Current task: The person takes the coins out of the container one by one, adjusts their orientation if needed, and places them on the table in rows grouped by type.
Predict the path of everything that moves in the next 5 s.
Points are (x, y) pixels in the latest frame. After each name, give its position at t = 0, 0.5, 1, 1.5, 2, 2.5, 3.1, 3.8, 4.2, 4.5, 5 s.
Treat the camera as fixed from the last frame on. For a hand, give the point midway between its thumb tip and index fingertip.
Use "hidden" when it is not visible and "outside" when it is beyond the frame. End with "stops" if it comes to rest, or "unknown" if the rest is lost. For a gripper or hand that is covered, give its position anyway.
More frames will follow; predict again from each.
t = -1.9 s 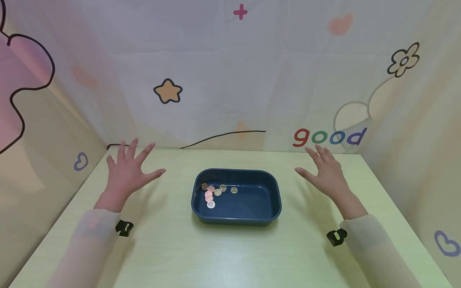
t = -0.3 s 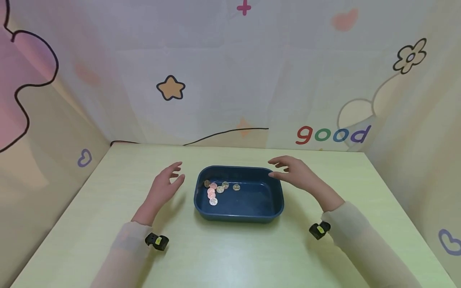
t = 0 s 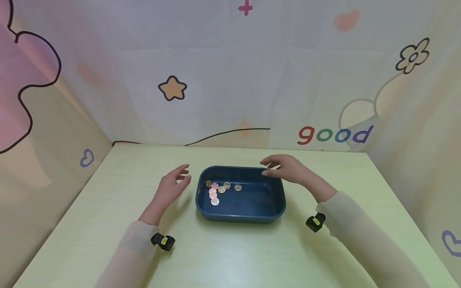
gold coin: (222, 190) (222, 190) (222, 190) (222, 190) (222, 190) (222, 190) (221, 189) (222, 194) (221, 193) (220, 189) (219, 180)
left hand: (195, 169) (198, 171) (201, 174) (203, 175) stops
right hand: (262, 167) (250, 166) (241, 169) (235, 174) (231, 177) (227, 184) (225, 186) (226, 189) (225, 188) (223, 184) (223, 176)

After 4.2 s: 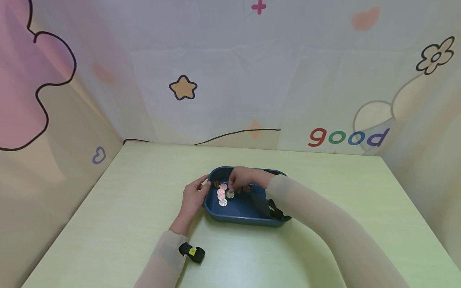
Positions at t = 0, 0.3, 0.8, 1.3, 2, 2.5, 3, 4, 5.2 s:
gold coin: (230, 194) (229, 190) (228, 181) (244, 175) (267, 176) (286, 175) (299, 179) (297, 190) (300, 193)
right hand: (234, 189) (232, 184) (232, 177) (245, 172) (268, 171) (285, 172) (296, 175) (295, 186) (300, 189)

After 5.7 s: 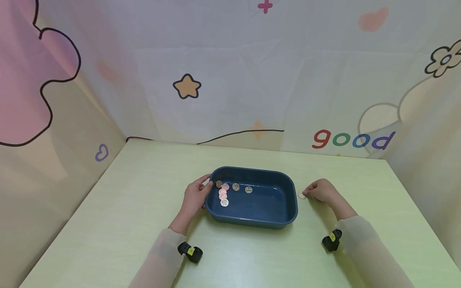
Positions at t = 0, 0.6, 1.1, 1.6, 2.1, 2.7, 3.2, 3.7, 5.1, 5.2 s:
right hand: (303, 191) (303, 191) (303, 185) (305, 170) (297, 161) (286, 162) (274, 166) (264, 170) (248, 187) (246, 187)

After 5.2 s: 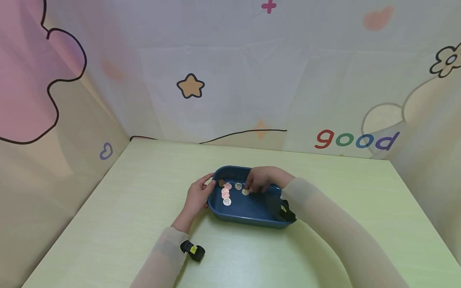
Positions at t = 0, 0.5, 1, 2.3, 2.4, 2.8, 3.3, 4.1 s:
gold coin: (246, 192) (241, 194) (241, 196) (237, 189) (236, 187) (238, 180) (253, 175) (268, 180)
right hand: (248, 187) (244, 191) (243, 192) (240, 184) (239, 182) (241, 176) (254, 170) (269, 176)

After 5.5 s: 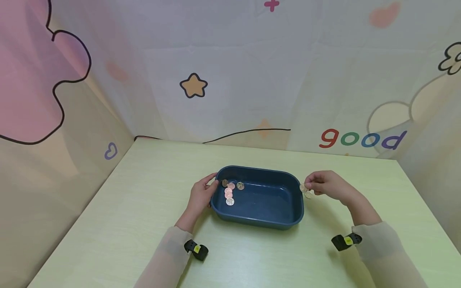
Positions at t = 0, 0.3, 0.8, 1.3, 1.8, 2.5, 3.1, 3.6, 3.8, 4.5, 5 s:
gold coin: (304, 188) (307, 190) (317, 192) (319, 193) (320, 196) (324, 196) stops
right hand: (302, 183) (306, 185) (314, 187) (317, 189) (318, 191) (322, 191) stops

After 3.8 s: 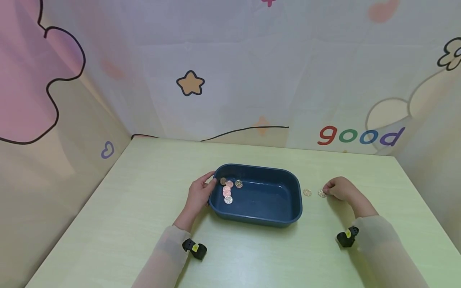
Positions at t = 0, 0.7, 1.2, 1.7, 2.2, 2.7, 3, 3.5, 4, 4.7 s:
right hand: (321, 189) (321, 189) (321, 189) (321, 183) (310, 164) (283, 161) (263, 166) (246, 175) (243, 182) (238, 186)

